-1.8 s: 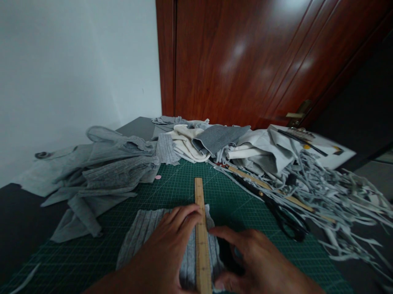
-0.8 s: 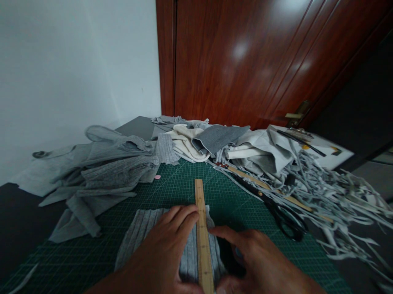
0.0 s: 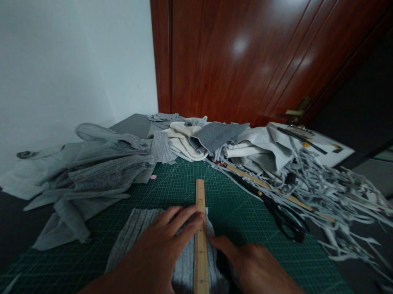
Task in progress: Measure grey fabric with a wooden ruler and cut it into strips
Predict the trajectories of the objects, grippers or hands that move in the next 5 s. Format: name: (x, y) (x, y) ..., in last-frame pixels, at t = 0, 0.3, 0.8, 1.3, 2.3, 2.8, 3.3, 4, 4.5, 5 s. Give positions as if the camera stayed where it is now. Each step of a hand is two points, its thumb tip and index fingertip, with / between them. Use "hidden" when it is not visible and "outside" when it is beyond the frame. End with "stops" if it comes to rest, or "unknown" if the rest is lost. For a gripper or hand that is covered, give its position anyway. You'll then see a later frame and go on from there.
wooden ruler: (201, 239) (201, 238) (198, 238) (199, 237) (198, 235) (199, 240) (199, 231) (200, 244) stops
blue tailor's chalk: hidden hidden hidden hidden hidden hidden (210, 264) (205, 215) (204, 209) (207, 212)
left hand: outside/(208, 218) (205, 292)/(212, 219) (205, 290)/(210, 220) (203, 289)/(208, 218) (201, 284)/(206, 221) outside/(203, 223) outside/(204, 223) outside/(206, 229) outside/(212, 236) outside/(211, 237)
right hand: (223, 276)/(207, 244) (208, 285)/(205, 252) (212, 286)/(212, 254) (216, 288)/(206, 229) (214, 289)/(204, 210) (214, 276)/(210, 210) (200, 279)/(190, 247) (200, 210)/(203, 225) (200, 207)/(201, 208) (205, 215)/(205, 211)

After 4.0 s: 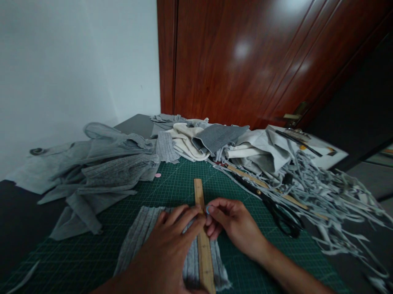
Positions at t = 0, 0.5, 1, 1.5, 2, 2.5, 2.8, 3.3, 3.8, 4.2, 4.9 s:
left hand: outside/(208, 224) outside/(214, 230) outside/(214, 231) outside/(212, 234) outside/(216, 233) outside/(215, 231) outside/(217, 235) outside/(207, 222) stops
right hand: (204, 205)/(206, 219) (204, 203)/(204, 204) (208, 210)/(208, 206) (208, 210)/(208, 208) (210, 215)/(210, 211) (212, 210)/(208, 205) (211, 214)/(208, 210) (209, 211)/(207, 209) (209, 219)/(210, 220) (209, 218)/(212, 221) (215, 250)/(214, 254)

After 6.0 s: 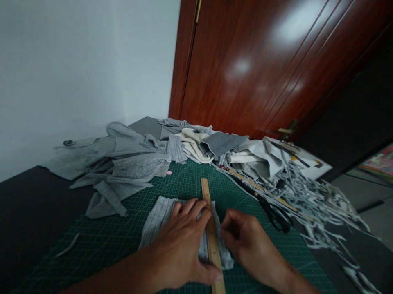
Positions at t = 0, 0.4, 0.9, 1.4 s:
right hand: (223, 237)/(226, 240) (229, 258)/(231, 257) (218, 208)/(216, 209) (218, 212)/(216, 213)

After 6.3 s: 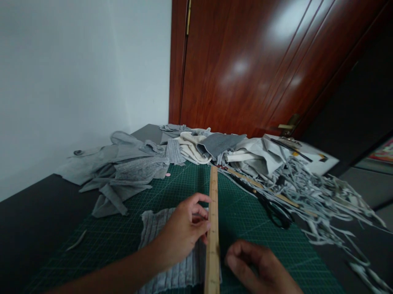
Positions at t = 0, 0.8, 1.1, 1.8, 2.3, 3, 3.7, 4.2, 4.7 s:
blue tailor's chalk: hidden hidden hidden hidden hidden (224, 239) (223, 268) (219, 248) (219, 248)
left hand: (217, 226)/(214, 206) (206, 233)/(211, 234) (209, 273)/(219, 234) (219, 279)/(219, 233) (214, 286)/(219, 220) (209, 277)/(218, 220) (217, 283)/(218, 221) (211, 285)/(215, 222) (209, 287)/(214, 226)
right hand: (224, 259)/(230, 275) (220, 282)/(212, 238) (217, 284)/(213, 244) (221, 267)/(213, 248) (230, 282)/(215, 247) (217, 240)/(221, 245) (219, 267)/(222, 271) (224, 264)/(220, 265) (223, 256)/(218, 262)

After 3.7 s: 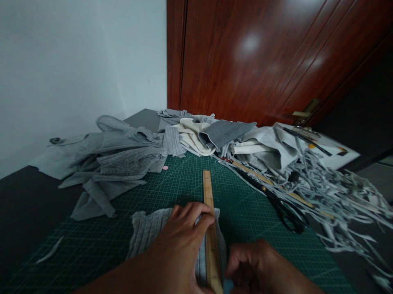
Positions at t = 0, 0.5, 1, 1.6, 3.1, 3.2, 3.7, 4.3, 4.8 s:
blue tailor's chalk: (228, 285) (223, 260) (223, 262) (221, 265) (215, 218) (220, 222) (224, 225) (218, 211) (217, 223)
left hand: outside/(222, 226) outside/(219, 226) outside/(216, 230) outside/(218, 225) outside/(215, 229) outside/(217, 230) outside/(216, 228) (212, 289)/(216, 226) (208, 254)/(215, 225)
right hand: (223, 285)/(226, 287) (228, 280)/(224, 282) (227, 272)/(223, 280) (234, 275)/(227, 274) (217, 224)/(217, 221) (221, 229)/(222, 227) (224, 232)/(224, 232) (221, 217)/(218, 216) (224, 224)/(216, 225)

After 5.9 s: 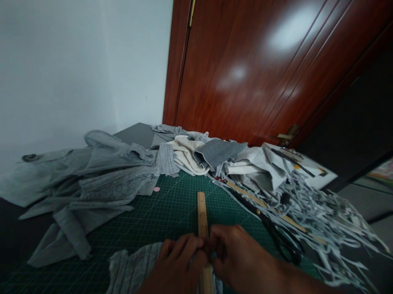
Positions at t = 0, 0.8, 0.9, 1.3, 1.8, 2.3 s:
wooden ruler: (204, 249) (207, 274) stops
blue tailor's chalk: (213, 256) (219, 268) (218, 265) (216, 249) (214, 234) (214, 241)
left hand: (186, 278)/(207, 262) outside/(217, 269) outside/(216, 265) outside/(213, 274) outside/(216, 272) outside/(216, 273)
right hand: (223, 262)/(211, 259) (220, 280)/(219, 272) (220, 276)/(219, 270) (221, 258)/(215, 256) (220, 241)/(216, 236) (217, 243)/(214, 238)

